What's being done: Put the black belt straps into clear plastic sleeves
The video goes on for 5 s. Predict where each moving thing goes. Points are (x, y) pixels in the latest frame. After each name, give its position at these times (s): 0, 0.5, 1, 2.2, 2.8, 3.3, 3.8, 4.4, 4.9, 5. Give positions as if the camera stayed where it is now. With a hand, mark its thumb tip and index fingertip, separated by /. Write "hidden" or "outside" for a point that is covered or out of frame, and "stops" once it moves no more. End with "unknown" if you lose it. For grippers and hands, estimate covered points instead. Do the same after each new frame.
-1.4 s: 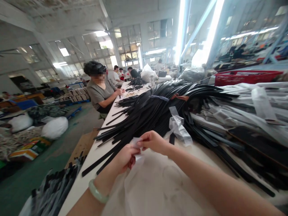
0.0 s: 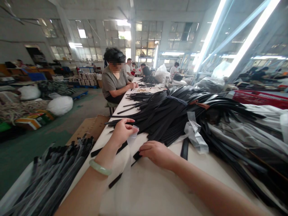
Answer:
clear plastic sleeve: (126, 174) (120, 178) (120, 178) (130, 186) (139, 182) (130, 183) (147, 189) (147, 189) (136, 201) (136, 203)
black belt strap: (151, 146) (170, 130) (170, 132) (177, 139) (170, 140) (173, 134) (174, 136) (164, 142) (152, 155) (150, 158)
left hand: (139, 129)/(134, 122) (138, 131)/(137, 120) (138, 131)/(137, 120) (164, 149)/(158, 139) (167, 145)/(165, 145) (167, 147)/(164, 155) (171, 158)/(171, 157) (162, 145)/(167, 153) (157, 141)/(163, 153) (156, 138)/(165, 153)
right hand: (145, 156)/(138, 158) (164, 132)/(158, 129) (165, 132)/(159, 130) (164, 133)/(169, 139) (153, 138)/(157, 144) (171, 122)/(170, 123) (174, 122)/(179, 129) (161, 129)/(164, 134) (154, 134)/(157, 142) (156, 133)/(158, 139)

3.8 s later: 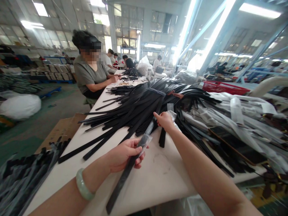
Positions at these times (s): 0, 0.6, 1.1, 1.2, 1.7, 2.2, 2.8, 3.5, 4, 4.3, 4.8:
clear plastic sleeve: (121, 185) (123, 184) (111, 198) (111, 201) (100, 210) outside outside outside outside outside hidden
black belt strap: (151, 128) (142, 134) (129, 149) (127, 152) (122, 156) (115, 174) (105, 197) (91, 215) outside outside hidden
left hand: (146, 149)/(146, 148) (139, 138)/(143, 144) (135, 134)/(139, 145) (133, 131)/(141, 145) (130, 127)/(136, 140) (135, 139)/(140, 149) (133, 136)/(138, 148) (133, 136)/(135, 147) (129, 129)/(132, 146) (116, 175)/(117, 179) unknown
right hand: (153, 113)/(157, 120) (140, 122)/(142, 126) (131, 128)/(135, 136) (133, 126)/(135, 132) (141, 117)/(141, 123) (138, 120)/(139, 126) (132, 131)/(133, 134) (135, 125)/(134, 131) (129, 134)/(133, 142) (131, 135)/(128, 143) (128, 141)/(128, 144)

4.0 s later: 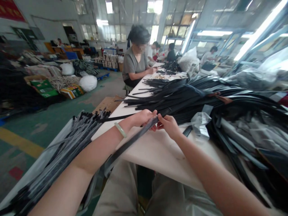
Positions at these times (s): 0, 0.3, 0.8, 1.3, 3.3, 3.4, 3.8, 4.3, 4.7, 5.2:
clear plastic sleeve: (112, 159) (115, 159) outside (67, 135) hidden hidden hidden hidden hidden hidden
black belt strap: (112, 159) (115, 159) outside (67, 135) hidden hidden hidden hidden hidden hidden
clear plastic sleeve: hidden hidden hidden hidden hidden (119, 121) (132, 134) (134, 134) stops
black belt strap: hidden hidden hidden hidden hidden hidden (183, 107) (197, 102) (199, 99) (201, 98)
left hand: (159, 109)/(156, 124) (145, 131)/(143, 136) (26, 129)/(28, 133) (109, 120)/(106, 123) unknown
right hand: (157, 113)/(158, 122) (159, 113)/(155, 120) (154, 119)/(152, 124) (155, 119)/(152, 120) (146, 134)/(143, 130) (151, 125)/(147, 116) (166, 115)/(165, 116) (166, 112)/(167, 117) (163, 114)/(166, 118) (161, 117)/(164, 120)

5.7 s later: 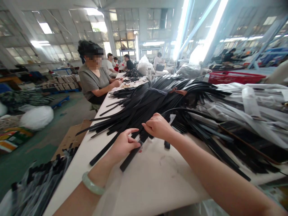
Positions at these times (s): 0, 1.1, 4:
black belt strap: (166, 113) (151, 131) hidden
left hand: (141, 144)/(138, 131) (145, 140)/(146, 152) unknown
right hand: (144, 125)/(152, 131) (140, 131)/(151, 137) (136, 145)/(140, 148)

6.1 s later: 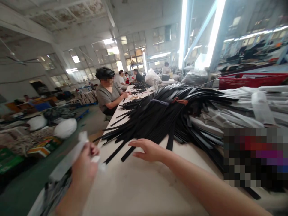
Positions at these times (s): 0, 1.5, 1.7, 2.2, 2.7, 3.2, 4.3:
clear plastic sleeve: hidden (130, 175) (129, 175) (121, 180) (121, 177) (121, 179) (134, 190)
black belt strap: hidden hidden hidden (145, 133) (154, 122) (154, 124) (154, 124)
right hand: (135, 154)/(129, 145) (138, 150)/(143, 152) (135, 149)/(141, 151) (132, 159)/(128, 155) (140, 137)/(142, 138) (141, 143)/(142, 145) (149, 123)/(148, 131)

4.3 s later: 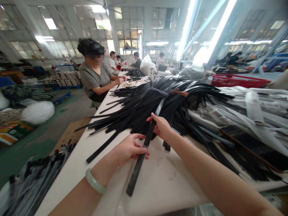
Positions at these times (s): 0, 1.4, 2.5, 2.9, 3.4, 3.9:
clear plastic sleeve: (130, 189) (119, 192) (100, 215) outside outside hidden
black belt strap: (156, 114) (147, 133) (113, 189) (106, 200) outside hidden
left hand: (150, 150)/(145, 138) (144, 134)/(147, 146) (140, 132)/(141, 144) (139, 131)/(139, 143) (124, 162)/(123, 168) unknown
right hand: (150, 112)/(146, 122) (146, 114)/(144, 128) (138, 126)/(139, 134) (136, 129)/(136, 137) (137, 133)/(140, 141) (136, 137)/(137, 140)

